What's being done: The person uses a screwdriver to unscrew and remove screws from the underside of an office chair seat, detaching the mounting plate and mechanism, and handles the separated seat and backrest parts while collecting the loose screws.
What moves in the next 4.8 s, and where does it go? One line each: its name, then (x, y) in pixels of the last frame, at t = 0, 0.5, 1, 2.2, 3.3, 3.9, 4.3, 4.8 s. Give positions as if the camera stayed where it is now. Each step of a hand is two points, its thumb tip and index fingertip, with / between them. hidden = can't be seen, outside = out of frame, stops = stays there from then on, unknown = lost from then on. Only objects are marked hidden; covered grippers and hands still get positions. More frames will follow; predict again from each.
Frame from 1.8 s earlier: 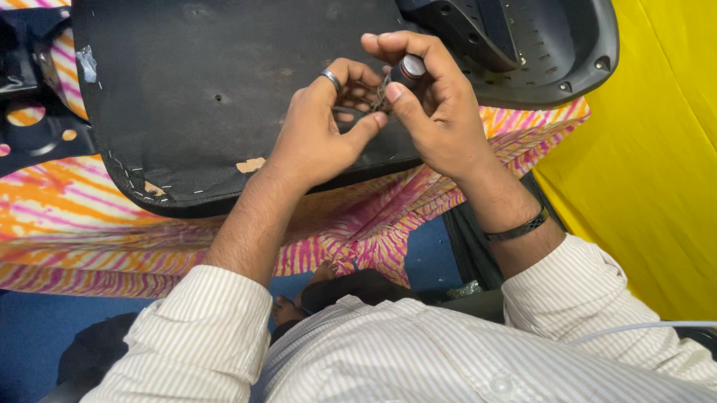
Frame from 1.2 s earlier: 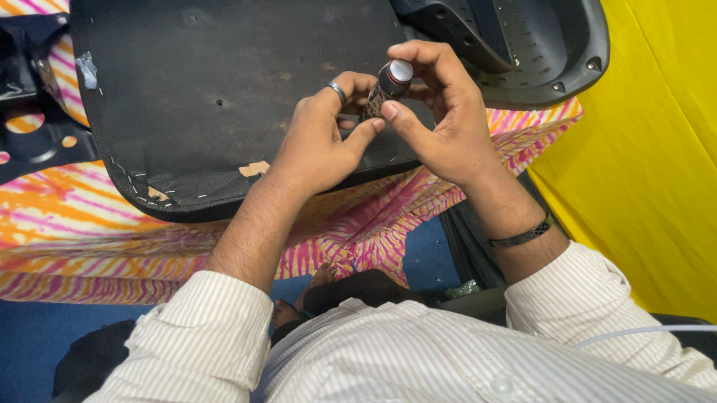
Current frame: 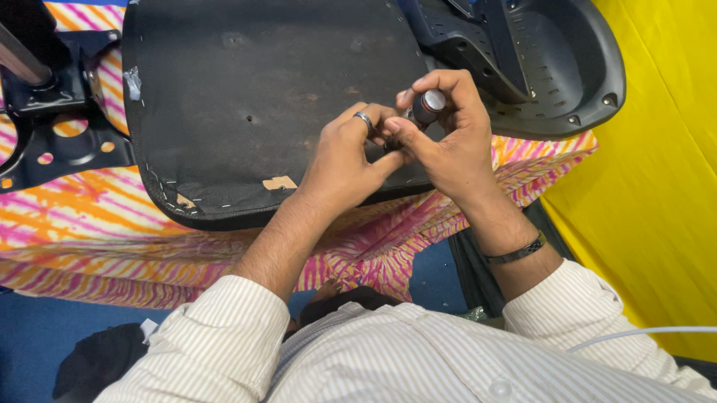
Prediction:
black and red screwdriver: (412, 121) (406, 112) (398, 121) (419, 103) (418, 101) (399, 120) (420, 91) (385, 96)
left hand: (405, 154)/(393, 125) (403, 139)/(403, 110) (404, 147)/(393, 117) (404, 120)/(400, 99) (398, 135)/(389, 107) (379, 125)/(370, 113) (444, 123)/(398, 60) (359, 64)/(376, 73)
right hand: (389, 120)/(418, 81) (408, 115)/(414, 65) (397, 122)/(425, 83) (399, 104)/(417, 67) (387, 89)/(411, 75) (396, 103)/(419, 75) (495, 82)/(427, 32) (444, 125)/(421, 84)

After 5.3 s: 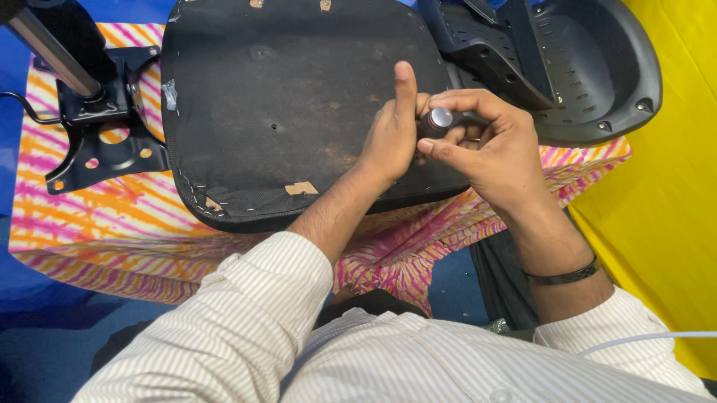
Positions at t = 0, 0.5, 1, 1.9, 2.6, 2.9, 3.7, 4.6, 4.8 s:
black and red screwdriver: (432, 128) (419, 123) (420, 135) (420, 116) (534, 73) (535, 55) (499, 44) (279, 103) (174, 153)
small metal screw: hidden hidden hidden hidden hidden hidden (528, 58) (513, 56) (410, 113)
small metal screw: hidden hidden hidden (377, 177) (364, 191) stops
left hand: (400, 72)/(432, 132) (407, 158)/(408, 128) (390, 180)/(386, 167) (390, 184)/(378, 173) (549, 84)/(517, 103) (546, 60)/(519, 84) (514, 49)/(493, 68) (298, 107)/(291, 128) (206, 153)/(203, 160)
right hand: (427, 145)/(434, 104) (433, 133)/(430, 82) (410, 119)/(447, 97) (414, 84)/(445, 87) (601, 50)/(577, 71) (572, 71)/(568, 78) (531, 66)/(532, 58) (508, 58)/(511, 50) (416, 117)/(412, 107)

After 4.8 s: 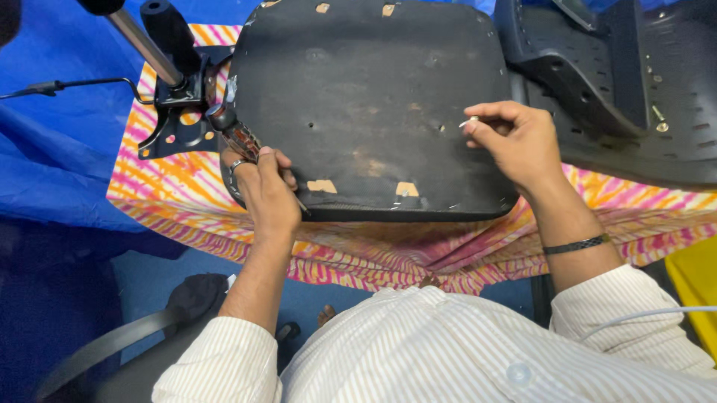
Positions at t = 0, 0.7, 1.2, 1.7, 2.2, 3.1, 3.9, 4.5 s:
black and red screwdriver: (243, 142) (228, 165) (220, 164) (199, 160) (212, 143) (340, 154) (350, 131) (334, 138)
small metal screw: (467, 122) (346, 173) (341, 179) (350, 178) (348, 183) hidden (337, 183) (336, 186)
left hand: (266, 145)/(265, 149) (250, 166)/(231, 158) (243, 164)/(225, 158) (224, 162)/(211, 158) (237, 147)/(227, 146) (350, 183)/(347, 148) (339, 189)/(334, 181) (340, 191)/(332, 187)
right hand: (473, 127)/(472, 116) (351, 175)/(349, 165) (347, 180)/(346, 175) (339, 183)/(357, 175) (344, 191)/(353, 167) (351, 154)/(350, 120) (350, 106)/(369, 60) (309, 113)/(334, 76)

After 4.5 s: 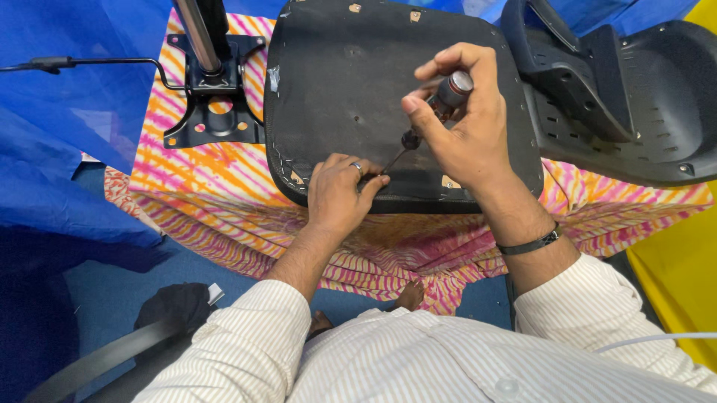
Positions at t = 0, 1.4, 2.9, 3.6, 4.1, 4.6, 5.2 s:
black and red screwdriver: (427, 118) (422, 115) (421, 116) (408, 115) (409, 116) (421, 116) (421, 114)
right hand: (404, 93)/(440, 59) (434, 92)/(444, 57) (441, 68)/(440, 57) (409, 86)/(418, 69) (406, 81)/(431, 61) (410, 71)/(442, 58) (435, 46)/(427, 61)

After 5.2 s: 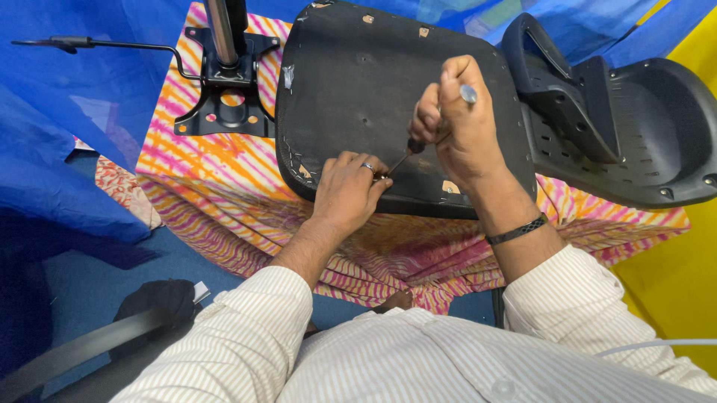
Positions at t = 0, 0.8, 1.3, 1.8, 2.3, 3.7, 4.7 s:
black and red screwdriver: (431, 125) (435, 118) (450, 115) (421, 112) (436, 134) (434, 122) (435, 116)
left hand: (390, 182)/(383, 174) (429, 137)/(425, 116) (435, 130)/(438, 110) (420, 143)/(419, 81) (425, 160)/(431, 126) (421, 149)/(422, 116) (423, 133)/(419, 98)
right hand: (450, 66)/(441, 79) (462, 97)/(441, 63) (487, 68)/(469, 58) (482, 107)/(449, 65) (426, 132)/(468, 107) (427, 118)/(456, 91) (430, 111)/(453, 86)

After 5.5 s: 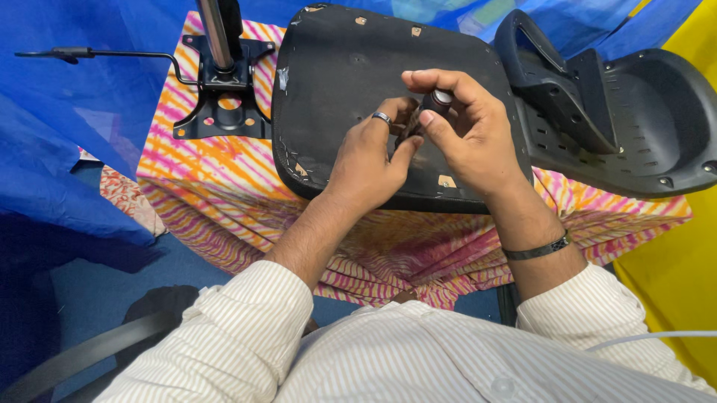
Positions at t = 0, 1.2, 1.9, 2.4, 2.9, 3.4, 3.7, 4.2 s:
left hand: (423, 137)/(413, 107) (420, 151)/(410, 114) (420, 155)/(411, 120) (416, 141)/(416, 111) (417, 161)/(411, 117) (411, 161)/(405, 138) (410, 165)/(404, 141) (407, 165)/(396, 131)
right hand: (427, 118)/(424, 88) (413, 117)/(425, 85) (414, 121)/(428, 96) (420, 118)/(420, 81) (411, 117)/(434, 90) (398, 128)/(423, 90) (399, 119)/(427, 82) (401, 105)/(414, 93)

